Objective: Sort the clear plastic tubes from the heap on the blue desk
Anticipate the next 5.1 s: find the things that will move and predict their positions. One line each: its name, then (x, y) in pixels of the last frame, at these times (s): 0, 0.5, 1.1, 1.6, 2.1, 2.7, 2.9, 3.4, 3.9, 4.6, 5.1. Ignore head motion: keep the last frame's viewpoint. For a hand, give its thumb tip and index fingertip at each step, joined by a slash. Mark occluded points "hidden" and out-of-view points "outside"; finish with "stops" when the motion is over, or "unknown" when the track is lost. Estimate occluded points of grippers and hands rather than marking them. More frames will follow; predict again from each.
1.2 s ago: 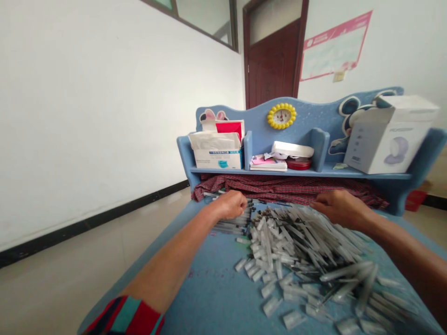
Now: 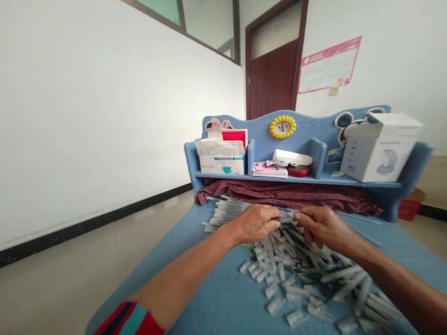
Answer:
clear plastic pen tube: (283, 220) (286, 218) (284, 219) (285, 221) (284, 223) (288, 228) (290, 226) (277, 221) (259, 213) (285, 220) (289, 222)
left hand: (279, 225)/(283, 225) (282, 225)/(285, 227) (280, 223)/(282, 228) (280, 226)/(282, 231) (277, 227)/(280, 233) (282, 232)/(284, 238) (284, 231)/(285, 237) (274, 225)/(273, 229) (259, 215)/(256, 219) (281, 226)/(278, 229) (282, 221)/(268, 231)
right hand: (293, 217)/(303, 231) (296, 216)/(306, 230) (295, 218)/(297, 222) (295, 222)/(302, 226) (306, 218)/(307, 218) (301, 220)/(317, 232) (300, 224)/(315, 234) (306, 216)/(313, 224) (312, 217)/(322, 226) (304, 222)/(310, 231) (302, 227)/(314, 237)

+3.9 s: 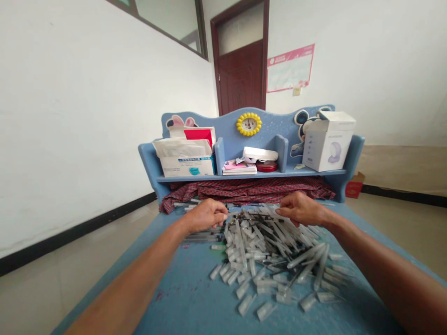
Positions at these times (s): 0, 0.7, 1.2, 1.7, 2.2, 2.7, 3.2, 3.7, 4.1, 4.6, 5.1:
clear plastic pen tube: (229, 217) (252, 220) (255, 222) (326, 200) (289, 209) hidden hidden hidden hidden hidden hidden
clear plastic pen tube: hidden hidden hidden hidden hidden hidden hidden (243, 223) (256, 210) stops
left hand: (228, 219)/(226, 223) (249, 228)/(247, 230) (248, 223)/(235, 236) (195, 218)/(187, 233) (255, 237)/(252, 236) (200, 234)/(200, 237) (197, 245)/(200, 249) (230, 233)/(233, 236) (247, 217)/(252, 218) (251, 217)/(254, 219) (251, 217)/(252, 220)
right hand: (278, 213)/(287, 220) (269, 220)/(276, 228) (267, 226)/(278, 233) (330, 208)/(350, 223) (291, 213)/(301, 224) (294, 216)/(306, 227) (272, 210)/(283, 221) (252, 221)/(265, 233) (264, 204)/(277, 217) (268, 212)/(274, 212) (268, 211)/(267, 207)

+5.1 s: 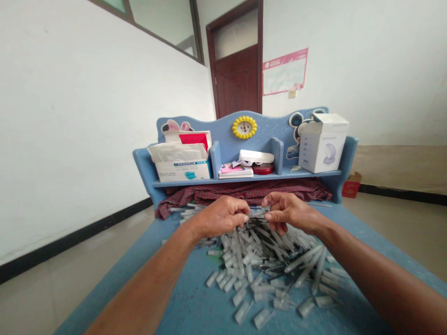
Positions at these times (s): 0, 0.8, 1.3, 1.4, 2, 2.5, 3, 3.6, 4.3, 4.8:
clear plastic pen tube: (254, 215) (253, 215) (252, 220) (252, 221) (252, 220) (253, 223) (230, 217) (231, 219) (237, 222) (257, 221)
left hand: (247, 221)/(248, 225) (248, 221)/(249, 226) (251, 224)/(248, 234) (250, 224)/(247, 234) (248, 224)/(245, 233) (250, 228)/(250, 235) (230, 222)/(229, 223) (227, 225)/(224, 226) (233, 227)/(230, 229) (256, 231)/(258, 226)
right hand: (263, 215)/(264, 211) (262, 207)/(268, 222) (264, 219)/(269, 223) (264, 221)/(269, 223) (263, 222)/(268, 225) (260, 217)/(263, 218) (272, 202)/(276, 201) (278, 214)/(279, 218) (277, 208)/(280, 213) (263, 224)/(262, 219)

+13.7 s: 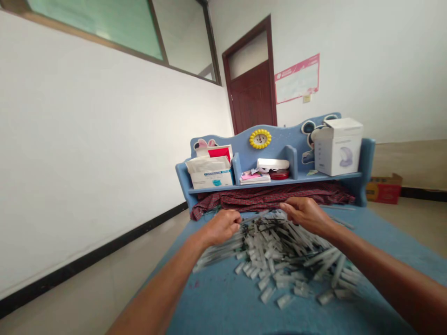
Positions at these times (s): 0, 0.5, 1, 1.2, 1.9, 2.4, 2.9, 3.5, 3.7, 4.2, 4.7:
clear plastic pen tube: (246, 221) (283, 207) (284, 211) (285, 212) (284, 217) (283, 217) (280, 219) (282, 221) (284, 222) (286, 223) (270, 211)
left hand: (236, 227)/(237, 230) (270, 217)/(274, 217) (277, 217)/(278, 220) (277, 218)/(278, 221) (277, 222)/(275, 224) (274, 220)/(274, 229) (271, 221)/(271, 231) (273, 224)/(271, 233) (275, 225)/(273, 234) (278, 225)/(277, 234) (263, 215)/(263, 222)
right hand: (281, 207)/(287, 219) (298, 199)/(305, 212) (297, 206)/(304, 218) (298, 208)/(305, 218) (296, 208)/(302, 221) (297, 216)/(299, 215) (305, 211)/(310, 219) (308, 209)/(316, 220) (301, 208)/(311, 221) (295, 216)/(307, 227) (312, 197)/(320, 205)

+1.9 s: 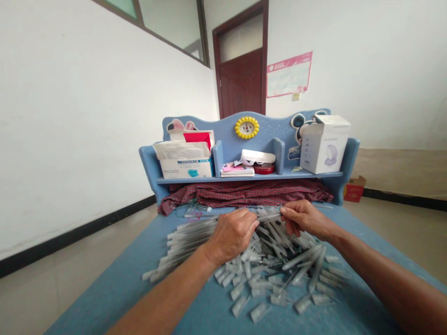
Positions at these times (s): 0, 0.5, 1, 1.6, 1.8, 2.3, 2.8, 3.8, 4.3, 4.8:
clear plastic pen tube: (266, 218) (265, 217) (261, 219) (263, 221) (265, 223) (267, 224) (250, 211) (263, 222) (263, 222) (265, 229)
left hand: (257, 223)/(255, 226) (255, 221)/(254, 231) (250, 222)/(250, 232) (253, 225)/(249, 235) (254, 227)/(252, 236) (258, 227)/(256, 237) (242, 214)/(242, 223) (253, 225)/(251, 235) (255, 229)/(255, 234) (256, 227)/(244, 243)
right hand: (280, 209)/(284, 222) (280, 217)/(281, 216) (288, 210)/(292, 219) (290, 209)/(298, 220) (284, 208)/(293, 222) (278, 217)/(289, 228) (296, 196)/(303, 205) (285, 210)/(295, 222) (279, 222)/(290, 234) (275, 234)/(291, 244)

